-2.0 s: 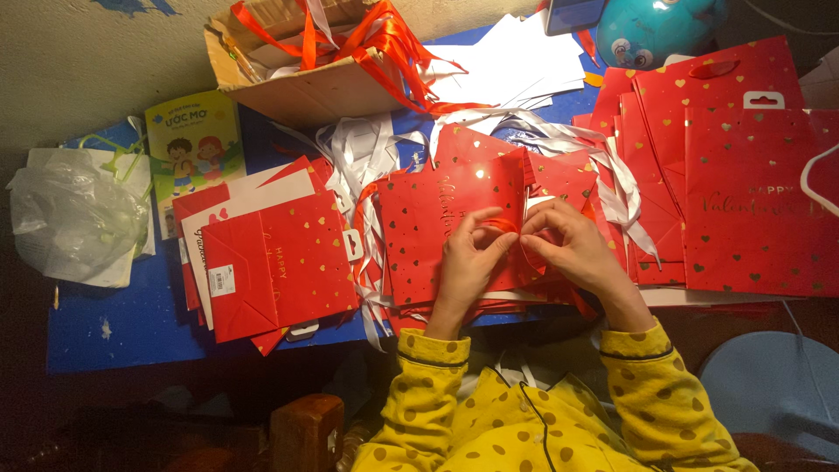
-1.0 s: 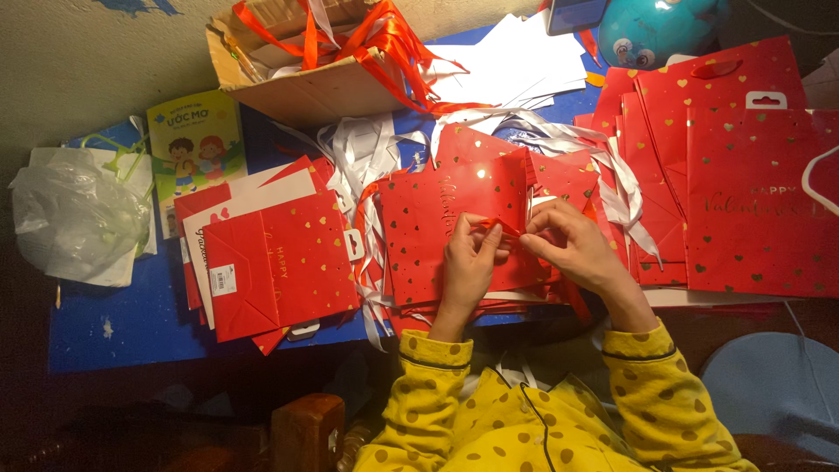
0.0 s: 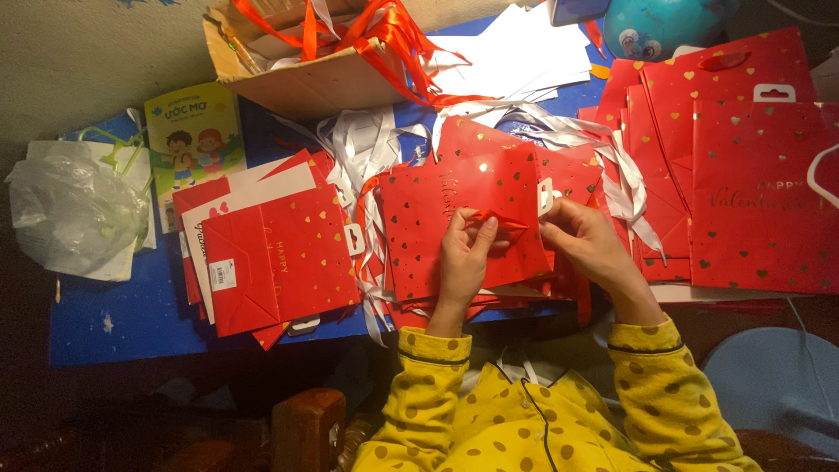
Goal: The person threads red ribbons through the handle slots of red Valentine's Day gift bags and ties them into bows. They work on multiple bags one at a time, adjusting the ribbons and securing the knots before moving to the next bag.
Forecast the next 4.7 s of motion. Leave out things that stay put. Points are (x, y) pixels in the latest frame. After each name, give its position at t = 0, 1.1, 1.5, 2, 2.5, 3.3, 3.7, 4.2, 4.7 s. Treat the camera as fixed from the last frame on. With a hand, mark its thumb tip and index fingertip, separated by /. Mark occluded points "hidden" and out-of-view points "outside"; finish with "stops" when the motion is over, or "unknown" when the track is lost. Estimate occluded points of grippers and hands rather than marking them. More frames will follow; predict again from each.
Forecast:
left hand: (492, 218)/(492, 216) (516, 227)/(511, 221) (521, 227)/(507, 231) (507, 223)/(494, 231) (526, 227)/(519, 220) (533, 232)/(521, 226) (511, 222)/(507, 226) (531, 235)/(517, 224) (501, 216)/(496, 220)
right hand: (541, 227)/(534, 225) (538, 233)/(537, 234) (537, 231)/(534, 231) (532, 231)/(532, 232) (547, 224)/(543, 218) (545, 226)/(538, 209) (541, 228)/(540, 226) (540, 226)/(528, 214) (539, 229)/(541, 226)

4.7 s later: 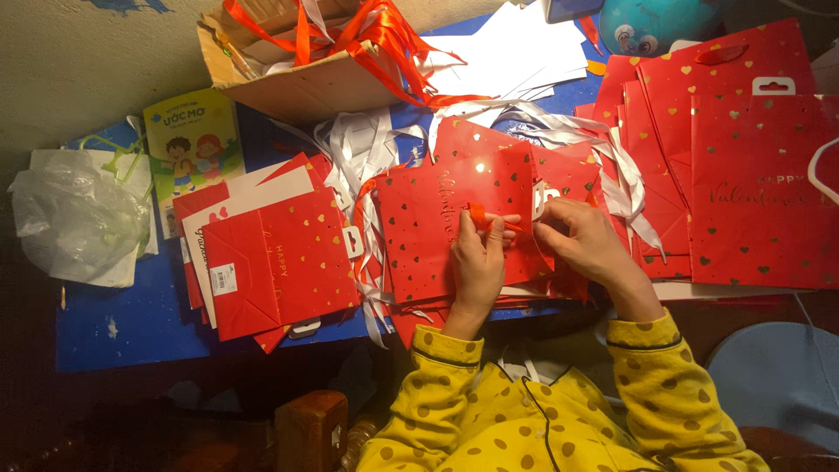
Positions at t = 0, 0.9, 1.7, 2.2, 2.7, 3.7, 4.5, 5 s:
red satin ribbon: (480, 215) (472, 234) (472, 239) (469, 248) stops
left hand: (500, 215)/(495, 220) (520, 227)/(513, 227) (523, 228)/(517, 226) (514, 226)/(509, 226) (520, 225)/(515, 222) (530, 234)/(522, 225) (529, 236)/(523, 232) (514, 226)/(511, 226)
right hand: (539, 228)/(541, 225) (540, 234)/(540, 230) (542, 234)/(543, 235) (537, 233)/(537, 230) (542, 227)/(536, 219) (546, 212)/(544, 209) (548, 214)/(547, 194) (543, 239)/(533, 225)

